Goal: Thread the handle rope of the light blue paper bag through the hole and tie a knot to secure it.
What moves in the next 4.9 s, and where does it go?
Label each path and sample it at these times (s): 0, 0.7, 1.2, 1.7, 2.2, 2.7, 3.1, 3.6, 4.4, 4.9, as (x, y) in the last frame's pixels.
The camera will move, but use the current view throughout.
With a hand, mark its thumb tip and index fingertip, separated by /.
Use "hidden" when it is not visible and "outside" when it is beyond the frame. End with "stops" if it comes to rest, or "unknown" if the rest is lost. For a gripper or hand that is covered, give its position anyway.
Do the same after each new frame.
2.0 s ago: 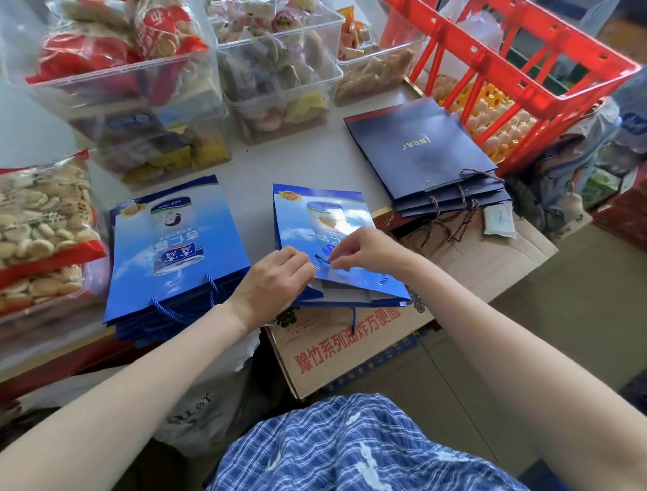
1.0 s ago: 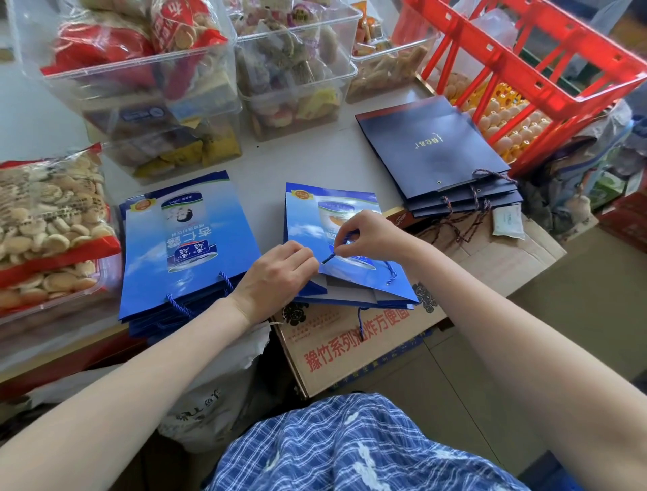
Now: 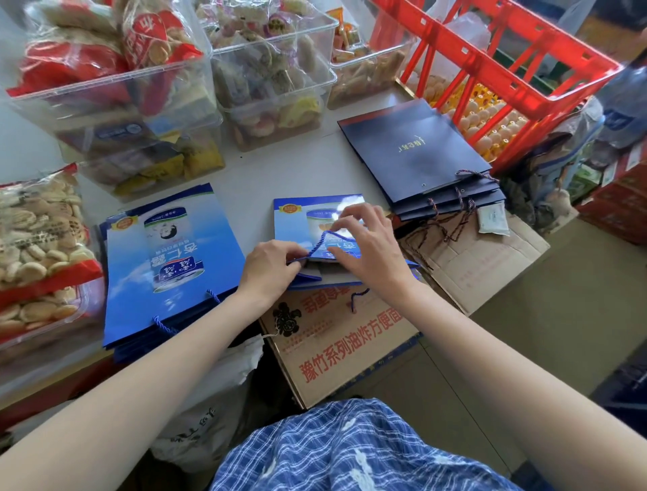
light blue paper bag: (323, 238) (348, 228) (345, 221) (355, 204) (373, 200) (425, 265) (386, 282) (379, 272) (401, 286) (409, 285)
blue handle rope: (326, 235) (357, 240) (356, 245) hidden hidden hidden hidden hidden hidden hidden
blue handle rope: (354, 299) (372, 294) (385, 291) (382, 256) (422, 198) (417, 214) (413, 225) (409, 238) (441, 205) (446, 198)
left hand: (298, 257)/(306, 247) (340, 246)/(340, 231) (326, 231)/(332, 220) (321, 204)/(319, 201) (360, 187)/(354, 197) (399, 169)/(396, 177) (378, 254)/(376, 249) (380, 217)/(382, 211) (382, 215)/(380, 213) (392, 207)/(391, 209)
right hand: (329, 244)/(334, 230) (347, 253)/(344, 261) (375, 242)/(385, 259) (394, 219)/(398, 208) (429, 192)/(410, 172) (445, 178)/(438, 165) (417, 248)/(412, 239) (420, 223)/(408, 215) (400, 232)/(400, 224) (405, 215)/(409, 211)

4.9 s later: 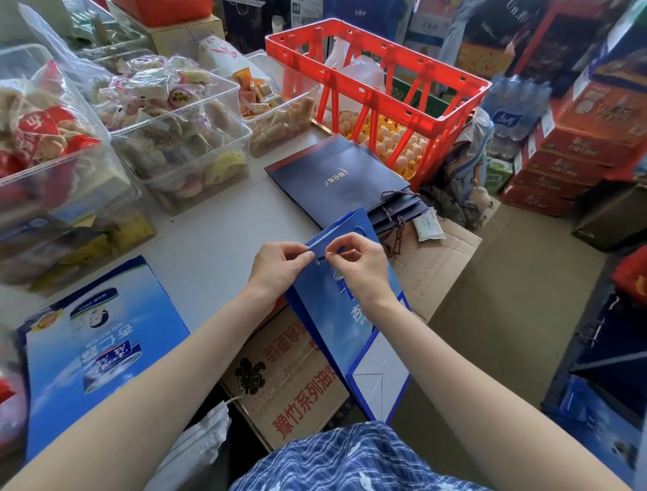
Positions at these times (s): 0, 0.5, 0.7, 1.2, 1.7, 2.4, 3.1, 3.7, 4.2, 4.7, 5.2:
light blue paper bag: (346, 319) (349, 317) (347, 317) (342, 323) (340, 301) (324, 348) (330, 341) (334, 299) (329, 308) (319, 312) (318, 307)
blue handle rope: (354, 233) (355, 231) (354, 231) (339, 262) hidden hidden hidden hidden hidden (323, 323) (317, 306)
left hand: (312, 249)/(314, 249) (312, 246)/(314, 248) (310, 249)/(313, 251) (317, 263)/(319, 263) (306, 292)/(323, 292) (312, 321)/(313, 322) (321, 312)/(325, 313) (315, 269)/(318, 269) (304, 304)/(298, 309) (290, 271)/(286, 274) (299, 264)/(299, 284)
right hand: (325, 253)/(326, 251) (326, 256)/(327, 254) (324, 256)/(324, 254) (320, 273)/(323, 254) (318, 299)/(331, 287) (307, 329)/(323, 318) (312, 320)/(313, 311) (314, 280)/(328, 284) (307, 318)/(311, 315) (300, 280)/(302, 279) (293, 272)/(293, 268)

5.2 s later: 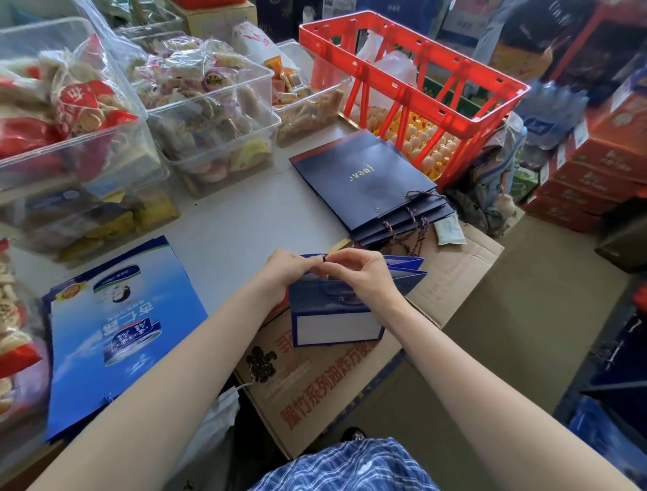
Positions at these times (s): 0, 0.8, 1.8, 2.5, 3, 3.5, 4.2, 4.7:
light blue paper bag: (342, 302) (346, 298) (345, 297) (345, 293) (348, 281) (339, 280) (343, 298) (348, 320)
blue handle rope: (342, 301) (344, 296) (343, 289) (341, 281) (320, 263) (329, 290) (340, 319) (345, 307)
left hand: (326, 257)/(324, 276) (319, 263)/(315, 261) (317, 262)/(317, 265) (319, 260)/(314, 255) (312, 260)/(310, 259) (302, 274)/(305, 272) (309, 297)/(310, 296) (332, 253)/(337, 266)
right hand: (320, 264)/(321, 260) (326, 260)/(322, 259) (326, 262)/(324, 250) (327, 255)/(322, 248) (311, 268)/(317, 270) (328, 296)/(333, 299) (328, 266)/(324, 263) (331, 258)/(338, 255)

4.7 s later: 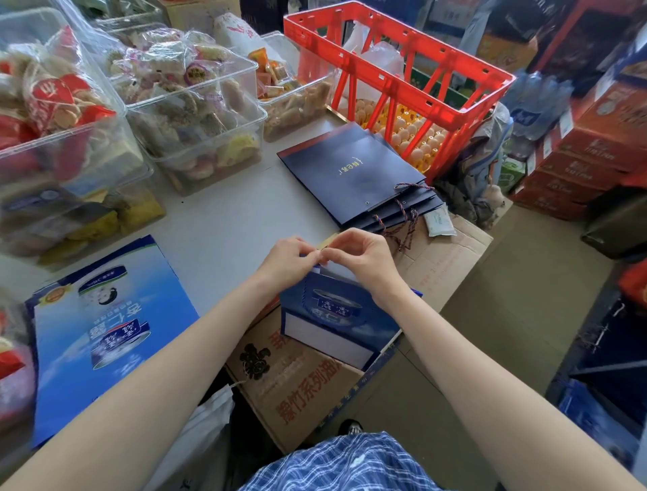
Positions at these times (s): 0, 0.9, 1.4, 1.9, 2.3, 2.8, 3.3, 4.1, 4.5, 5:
light blue paper bag: (339, 314) (336, 312) (336, 307) (336, 307) (333, 307) (331, 308) (333, 307) (334, 303) (337, 302) (349, 335)
blue handle rope: (336, 302) (333, 299) (333, 294) (333, 295) (329, 295) (327, 296) (329, 292) (329, 291) (333, 294) (359, 313)
left hand: (321, 248)/(326, 261) (314, 259)/(312, 258) (314, 254)/(312, 252) (313, 246)/(310, 247) (312, 251)/(314, 250) (308, 249)/(309, 247) (315, 247)/(315, 249) (314, 246)/(312, 248) (296, 245)/(293, 264) (335, 277)/(328, 298)
right hand: (320, 253)/(327, 250) (314, 256)/(326, 246) (315, 253)/(312, 246) (318, 249)/(312, 245) (316, 251)/(315, 246) (313, 248)/(310, 246) (320, 247)/(316, 245) (314, 253)/(312, 240) (322, 251)/(320, 249) (331, 269)/(332, 266)

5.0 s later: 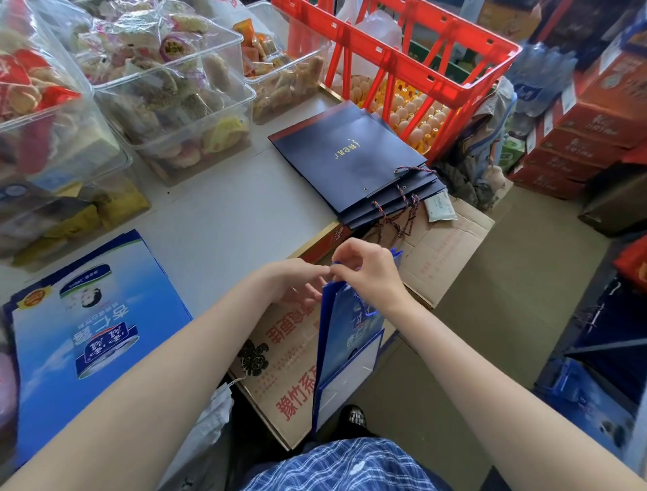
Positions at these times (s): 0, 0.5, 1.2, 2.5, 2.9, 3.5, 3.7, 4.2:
light blue paper bag: (352, 334) (313, 288) (309, 290) (303, 315) (304, 318) (298, 314) (293, 312) (304, 310)
blue handle rope: hidden (321, 226) (263, 226) (263, 309) (264, 318) (254, 312) (257, 316) (269, 316)
blue handle rope: (362, 312) (355, 273) (342, 309) (345, 330) (348, 332) (338, 323) (328, 321) (333, 319)
left hand: (334, 272)/(328, 295) (322, 232)/(330, 234) (267, 250)/(270, 231) (308, 250)/(307, 246) (302, 256)/(301, 246) (309, 248)/(303, 253) (302, 239)/(286, 259) (292, 266)/(287, 268)
right hand: (331, 265)/(332, 261) (326, 228)/(333, 222) (339, 260)/(316, 253) (313, 253)/(319, 236) (322, 253)/(318, 253) (311, 259)/(302, 262) (292, 263)/(283, 260) (283, 274)/(277, 272)

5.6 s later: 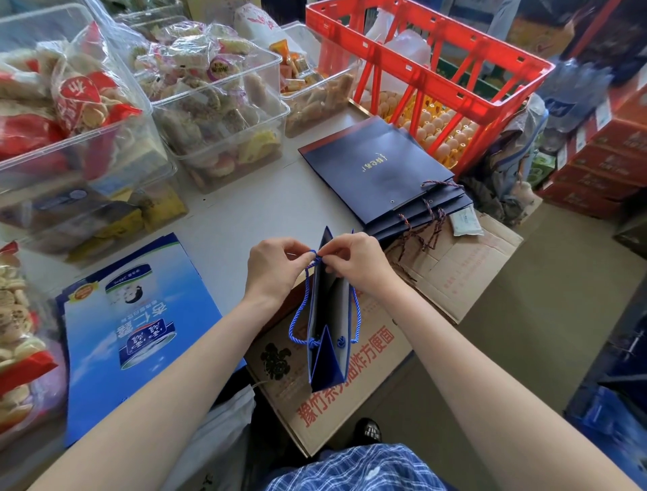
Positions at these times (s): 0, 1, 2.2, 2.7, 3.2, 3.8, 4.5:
light blue paper bag: (330, 319) (323, 319) (327, 317) (331, 320) (341, 325) (344, 326) (347, 325)
blue handle rope: (295, 319) (289, 321) (294, 320) (297, 320) (313, 331) (325, 325) (333, 329)
left hand: (314, 250)/(311, 250) (316, 262)/(310, 261) (315, 258)/(314, 261) (313, 264)/(317, 270) (313, 265)/(320, 270) (317, 263)/(318, 265) (322, 278)/(315, 278)
right hand: (323, 255)/(318, 255) (317, 263)/(309, 257) (312, 268)/(312, 262) (324, 262)/(316, 264) (324, 261)/(315, 264) (324, 263)/(316, 262) (318, 270)/(315, 263)

